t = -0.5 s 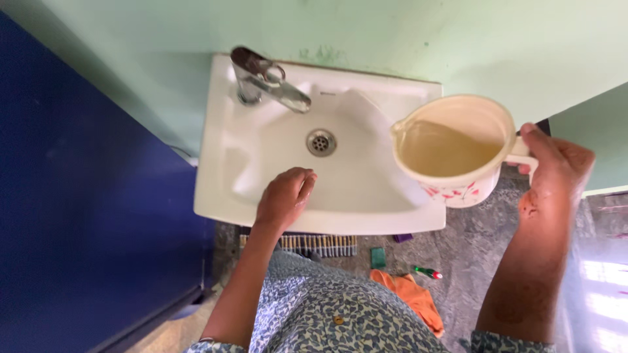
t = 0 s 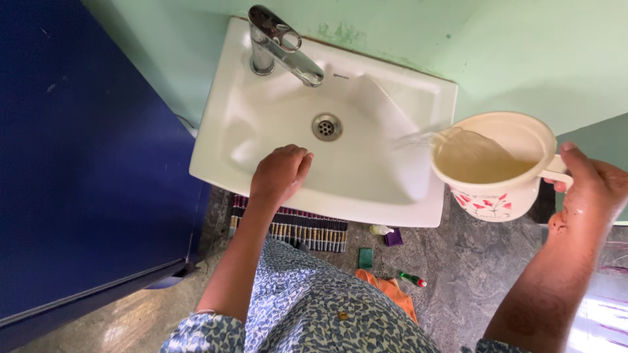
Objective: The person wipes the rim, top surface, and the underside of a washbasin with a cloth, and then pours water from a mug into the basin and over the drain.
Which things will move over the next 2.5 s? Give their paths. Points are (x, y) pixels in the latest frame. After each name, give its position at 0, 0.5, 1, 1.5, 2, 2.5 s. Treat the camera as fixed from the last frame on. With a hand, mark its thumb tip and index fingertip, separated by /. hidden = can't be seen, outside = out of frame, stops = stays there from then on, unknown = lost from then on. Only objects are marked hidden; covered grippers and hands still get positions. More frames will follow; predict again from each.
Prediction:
cream plastic mug with red floral print: (494, 164) (495, 181) (483, 193) (441, 174) (339, 132) (346, 134)
left hand: (309, 156)/(302, 163) (312, 156)/(304, 163) (310, 153)/(301, 164) (308, 151)/(300, 164) (290, 155)/(293, 137) (279, 144)/(288, 136)
right hand: (567, 152)/(569, 158) (569, 173)/(567, 182) (564, 178)/(563, 186) (524, 153)/(520, 164) (390, 97)/(390, 117) (404, 129)/(399, 141)

